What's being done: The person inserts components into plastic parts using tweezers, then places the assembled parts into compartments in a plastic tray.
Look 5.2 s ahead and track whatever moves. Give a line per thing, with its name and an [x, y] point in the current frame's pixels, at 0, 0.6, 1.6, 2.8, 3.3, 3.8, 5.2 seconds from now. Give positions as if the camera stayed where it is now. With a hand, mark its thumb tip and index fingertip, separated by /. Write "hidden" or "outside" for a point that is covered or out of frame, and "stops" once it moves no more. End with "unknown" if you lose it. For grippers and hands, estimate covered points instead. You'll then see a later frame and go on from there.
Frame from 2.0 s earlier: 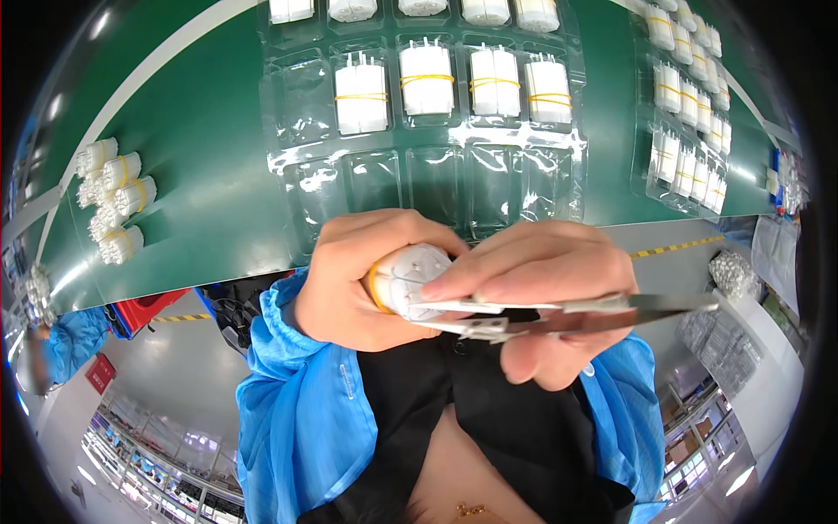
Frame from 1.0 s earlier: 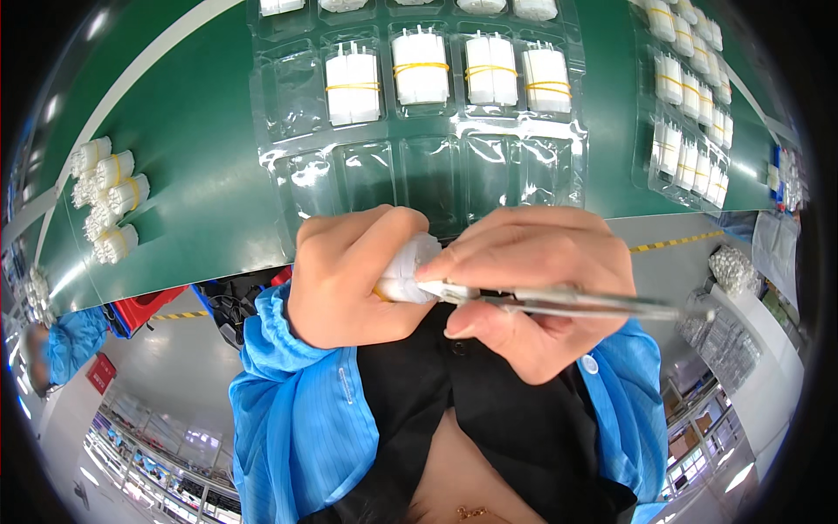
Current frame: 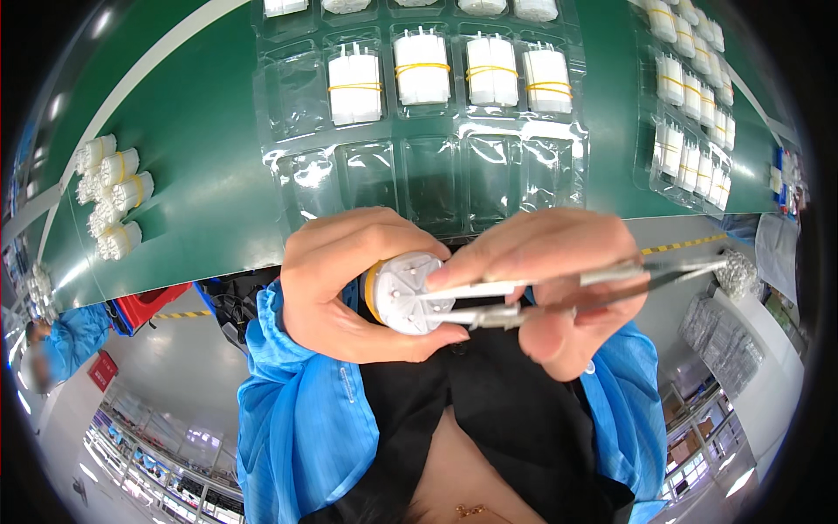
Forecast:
metal tweezers with white tips: [576, 292] [560, 285] [560, 295] [556, 277] [573, 290] [562, 282] [563, 281]
rubber-banded bundle of white plastic parts: [409, 292] [405, 287] [411, 327] [405, 281] [417, 280] [411, 324] [408, 289]
left hand: [454, 318]/[439, 250] [458, 294]/[429, 258] [457, 364]/[448, 313] [471, 303]/[432, 246] [461, 299]/[440, 255] [464, 378]/[446, 302] [474, 321]/[437, 254]
right hand: [524, 374]/[494, 273] [524, 357]/[476, 273] [496, 367]/[494, 288] [522, 349]/[479, 252] [496, 337]/[489, 269] [532, 379]/[493, 274] [506, 350]/[498, 267]

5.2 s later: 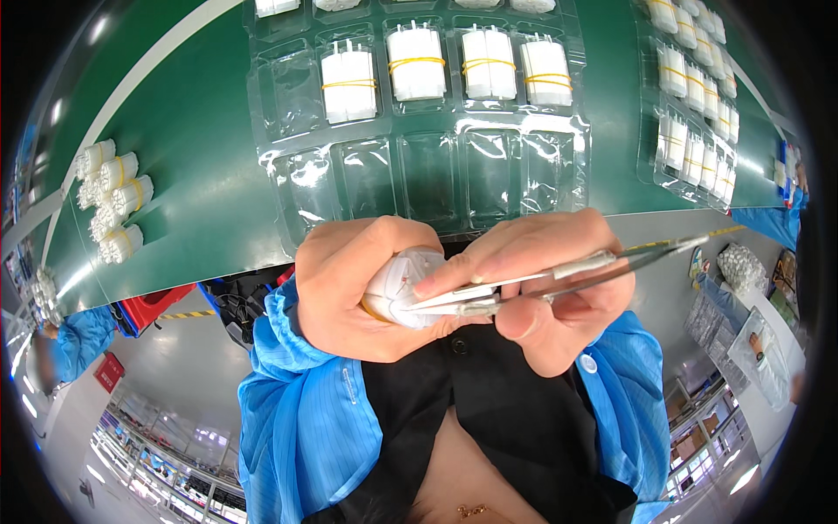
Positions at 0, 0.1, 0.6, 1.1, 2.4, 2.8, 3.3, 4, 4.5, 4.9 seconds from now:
metal tweezers with white tips: [560, 280] [561, 282] [568, 292] [567, 280] [567, 296] [566, 297] [570, 299] [578, 231] [554, 227] [563, 253]
rubber-banded bundle of white plastic parts: [405, 288] [402, 286] [410, 301] [417, 325] [411, 297] [414, 324] [421, 308] [289, 89] stops
rubber-banded bundle of white plastic parts: [131, 195] [131, 195] [131, 195] [131, 195] [131, 195] [131, 195] [131, 195] [131, 195] [123, 197] [255, 287]
left hand: [472, 320]/[434, 253] [469, 309]/[434, 256] [467, 341]/[447, 278] [451, 384]/[440, 318] [463, 309]/[433, 267] [463, 367]/[445, 304] [469, 359]/[459, 299] [268, 126]/[275, 99] [143, 212]/[143, 178] [260, 313]/[253, 224]
right hand: [501, 351]/[493, 266] [493, 346]/[489, 267] [509, 367]/[500, 265] [523, 359]/[488, 268] [525, 351]/[491, 275] [525, 379]/[504, 278] [471, 334]/[473, 279] [560, 255]/[568, 206] [513, 256]/[524, 201] [509, 303]/[539, 228]

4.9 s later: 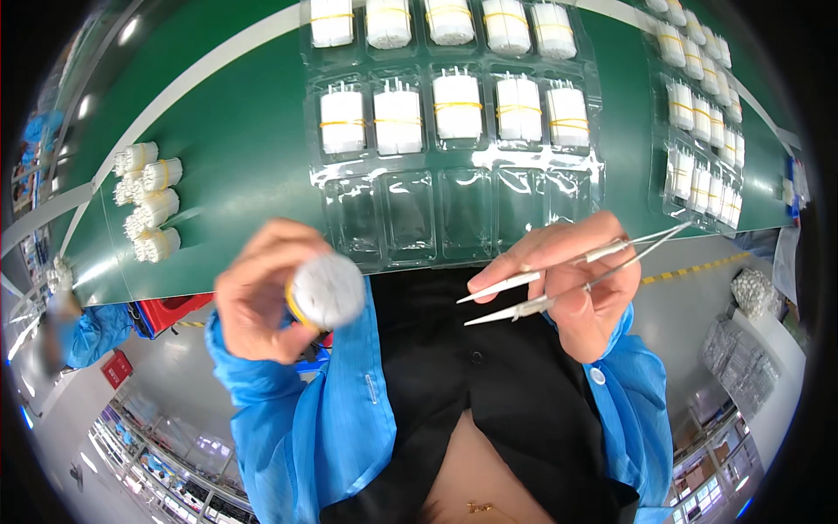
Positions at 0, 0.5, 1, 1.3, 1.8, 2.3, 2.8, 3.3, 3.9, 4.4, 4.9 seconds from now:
metal tweezers with white tips: [576, 272] [557, 301] [552, 304] [560, 297] [573, 303] [568, 304] [577, 290] [574, 294] [576, 297] [571, 289] [592, 281]
rubber-banded bundle of white plastic parts: [325, 291] [419, 305] [428, 336] [433, 342] [435, 308] [442, 311] [445, 299] [451, 302] [453, 303] [451, 330] [458, 311]
left hand: [308, 320]/[309, 240] [459, 350]/[449, 295] [459, 360]/[459, 319] [464, 361]/[454, 328] [479, 322]/[469, 285] [483, 327]/[462, 289] [490, 328]/[472, 279] [496, 318]/[472, 280] [499, 343]/[478, 287] [482, 393]/[472, 321] [494, 356]/[489, 293]
right hand: [532, 314]/[558, 252] [516, 370]/[506, 278] [493, 365]/[495, 288] [504, 362]/[503, 290] [522, 362]/[511, 287] [531, 372]/[512, 294] [516, 349]/[500, 287] [548, 365]/[519, 281] [510, 354]/[502, 289] [513, 345]/[516, 286] [567, 343]/[542, 269]

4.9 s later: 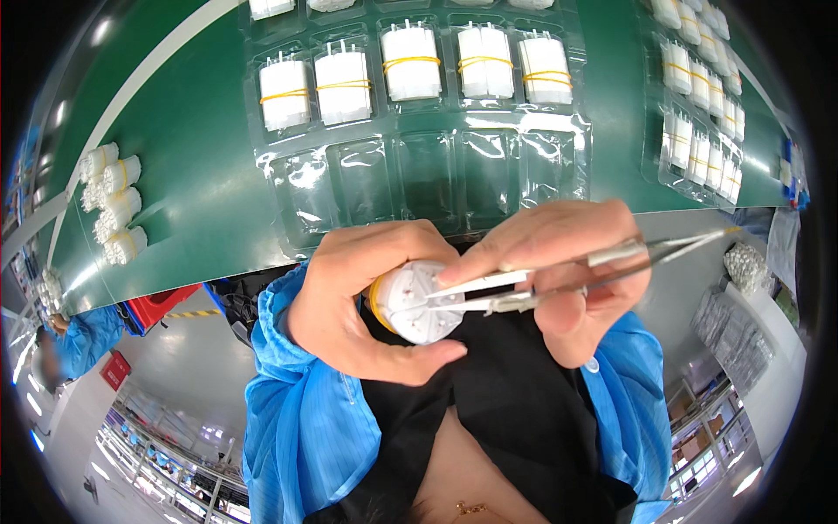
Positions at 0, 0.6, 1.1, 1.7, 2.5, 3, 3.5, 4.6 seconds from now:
metal tweezers with white tips: [579, 272] [572, 283] [585, 275] [577, 296] [589, 306] [562, 324] [571, 327] [593, 306]
rubber-banded bundle of white plastic parts: [418, 301] [418, 288] [430, 275] [423, 329] [414, 310] [408, 308] [417, 305] [422, 317]
left hand: [464, 350]/[454, 279] [472, 301]/[443, 252] [478, 298]/[450, 254] [482, 386]/[457, 303] [454, 376]/[449, 276] [478, 335]/[448, 262] [475, 328]/[439, 275] [458, 364]/[455, 284]
right hand: [543, 352]/[513, 255] [541, 360]/[512, 256] [499, 297]/[500, 250] [536, 372]/[498, 277] [567, 387]/[525, 281] [504, 402]/[491, 300] [484, 375]/[488, 304] [548, 384]/[530, 284]

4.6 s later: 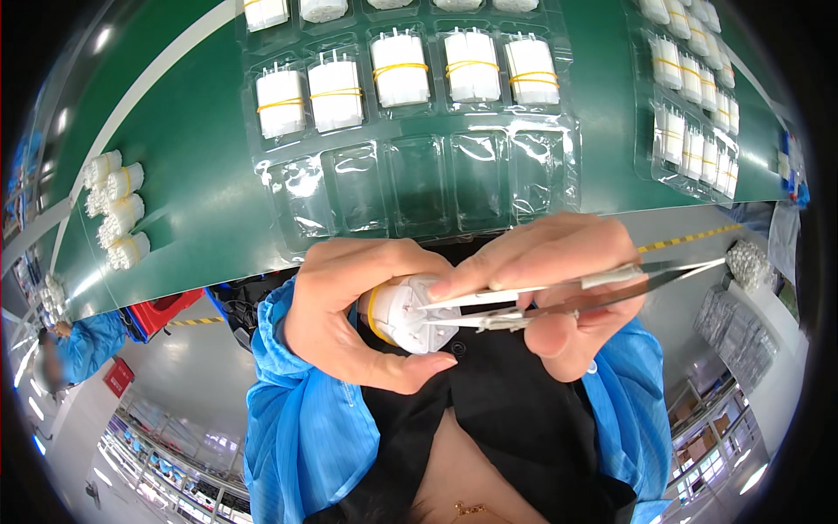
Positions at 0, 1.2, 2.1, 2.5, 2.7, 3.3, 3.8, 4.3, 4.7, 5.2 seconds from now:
metal tweezers with white tips: [574, 293] [562, 302] [556, 281] [566, 237] [583, 236] [604, 278] [615, 266] [680, 247] [654, 237] [589, 221]
rubber-banded bundle of white plastic parts: [412, 313] [416, 284] [414, 303] [392, 285] [403, 282] [457, 299] [483, 287] [549, 184] [537, 172] [537, 172]
left hand: [449, 360]/[444, 280] [454, 301]/[432, 262] [465, 344]/[449, 290] [431, 356]/[432, 285] [436, 350]/[438, 285] [502, 328]/[483, 273] [519, 317]/[508, 261] [530, 246]/[556, 210] [294, 177]/[271, 133] [138, 245]/[124, 261]
right hand: [531, 373]/[510, 274] [461, 327]/[460, 281] [461, 307]/[458, 260] [570, 283]/[523, 198] [609, 270]/[548, 198] [578, 328]/[545, 260] [555, 292]/[558, 249] [713, 280]/[674, 211] [688, 269]/[641, 202] [603, 239]/[557, 189]

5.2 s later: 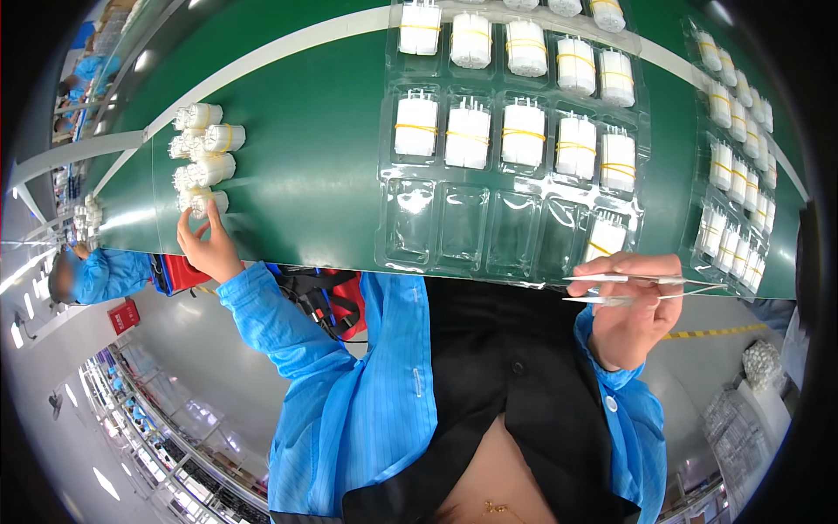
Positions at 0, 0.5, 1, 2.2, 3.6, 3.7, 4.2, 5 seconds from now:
metal tweezers with white tips: [644, 288] [617, 303] [602, 329] [589, 326] [586, 330] [603, 322] [584, 358] [588, 336]
rubber-banded bundle of white plastic parts: [208, 203] [248, 228] [471, 315] [487, 316] [487, 326] [488, 314] [485, 334] [491, 335]
left hand: [212, 202]/[191, 212] [209, 230]/[223, 200] [470, 366]/[508, 304] [517, 328]/[513, 298] [519, 355]/[516, 314] [519, 352]/[518, 301] [526, 353]/[506, 301] [520, 358]/[511, 316]
right hand: [652, 301]/[625, 262] [620, 323]/[598, 277] [612, 371]/[578, 306] [551, 353]/[542, 308] [529, 353]/[534, 305] [578, 364]/[558, 296] [553, 413]/[552, 332] [547, 388]/[548, 318]

